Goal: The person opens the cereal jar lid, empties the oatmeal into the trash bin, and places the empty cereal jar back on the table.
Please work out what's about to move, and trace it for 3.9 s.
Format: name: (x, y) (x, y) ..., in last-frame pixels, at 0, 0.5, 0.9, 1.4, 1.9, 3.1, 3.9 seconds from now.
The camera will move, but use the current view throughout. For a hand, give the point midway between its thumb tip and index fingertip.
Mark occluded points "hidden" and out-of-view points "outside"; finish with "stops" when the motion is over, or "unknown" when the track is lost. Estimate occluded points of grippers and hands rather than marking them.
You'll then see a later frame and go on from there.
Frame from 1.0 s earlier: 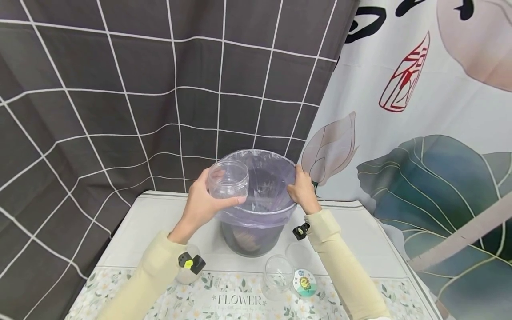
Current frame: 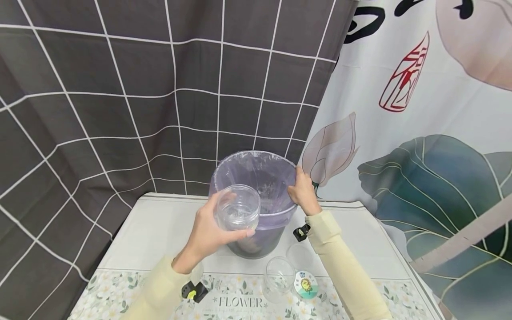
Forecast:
empty clear plastic jar: (238, 210) (241, 221) (244, 226) (246, 233) (247, 244) (246, 261) (246, 271)
left hand: (243, 212) (246, 223) (249, 228) (252, 236) (253, 248) (252, 265) (251, 274)

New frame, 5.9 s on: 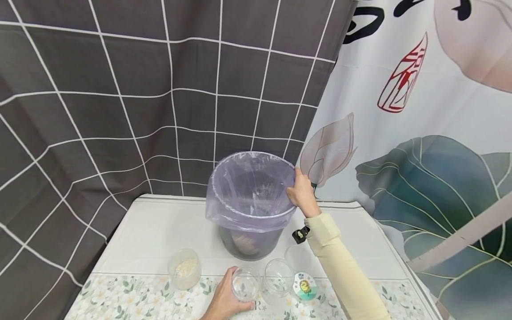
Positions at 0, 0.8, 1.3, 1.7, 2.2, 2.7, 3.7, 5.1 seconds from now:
left hand: (249, 287) (250, 288) (248, 286) (247, 286) (245, 288) (237, 292) (205, 290) (186, 274)
right hand: (296, 177) (297, 177) (299, 176) (295, 172) (302, 167) (308, 187) (297, 236) (274, 254)

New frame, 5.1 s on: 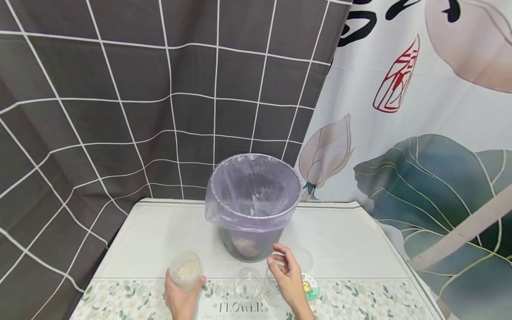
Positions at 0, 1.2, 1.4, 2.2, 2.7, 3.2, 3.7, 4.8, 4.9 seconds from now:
plastic jar of oatmeal: (186, 271) (232, 268) (240, 269) (246, 269) (252, 271) (253, 272) (253, 273) (247, 280) (247, 280)
clear plastic jar lid: (185, 266) (237, 262) (248, 263) (262, 264) (266, 261) (266, 261) (266, 264) (262, 278) (262, 278)
left hand: (187, 276) (234, 271) (242, 272) (259, 274) (265, 271) (261, 268) (263, 274) (258, 287) (259, 287)
right hand: (274, 254) (264, 259) (262, 261) (261, 257) (264, 249) (260, 251) (259, 256) (250, 277) (251, 277)

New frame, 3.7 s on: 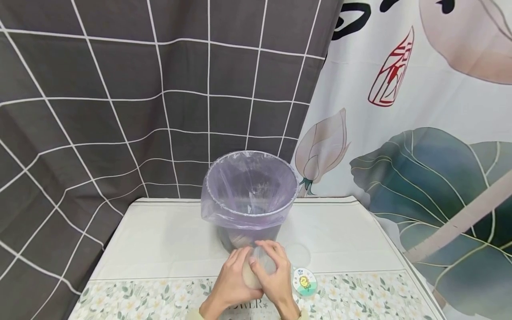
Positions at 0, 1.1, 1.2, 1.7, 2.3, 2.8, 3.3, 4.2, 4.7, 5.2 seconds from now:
plastic jar of oatmeal: (250, 270) (245, 278) (245, 278) (247, 273) (246, 272) (245, 269) (244, 269) (240, 277) stops
clear plastic jar lid: (263, 261) (259, 276) (259, 276) (262, 268) (260, 263) (259, 263) (258, 265) (256, 276) (255, 276) (258, 272)
left hand: (261, 271) (256, 285) (257, 284) (259, 277) (253, 273) (250, 268) (250, 271) (247, 279) stops
right hand: (256, 254) (247, 275) (248, 275) (255, 260) (259, 252) (256, 258) (255, 263) (251, 281) (251, 281) (255, 277)

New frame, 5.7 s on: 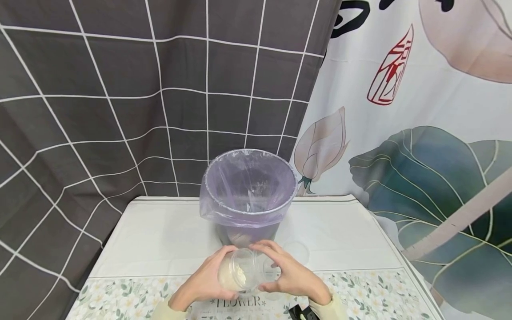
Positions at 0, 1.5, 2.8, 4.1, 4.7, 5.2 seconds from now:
plastic jar of oatmeal: (238, 271) (229, 257) (227, 254) (221, 248) (219, 246) (218, 245)
clear plastic jar lid: (266, 269) (292, 258) (312, 260) (316, 261) stops
left hand: (240, 273) (231, 259) (229, 257) (224, 251) (223, 249) (221, 248)
right hand: (259, 269) (287, 256) (309, 256) (315, 258) (318, 258) (319, 258)

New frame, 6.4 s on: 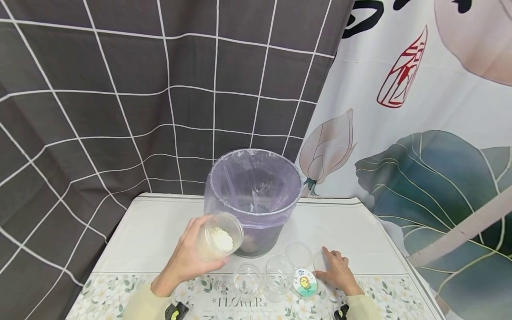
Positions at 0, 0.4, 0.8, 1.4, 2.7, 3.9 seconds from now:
plastic jar of oatmeal: (219, 237) (218, 236) (216, 232) (215, 230) (213, 222) (212, 213)
left hand: (222, 241) (221, 238) (218, 236) (216, 232) (215, 224) (214, 214)
right hand: (323, 261) (323, 262) (323, 261) (323, 254) (322, 234) (320, 208)

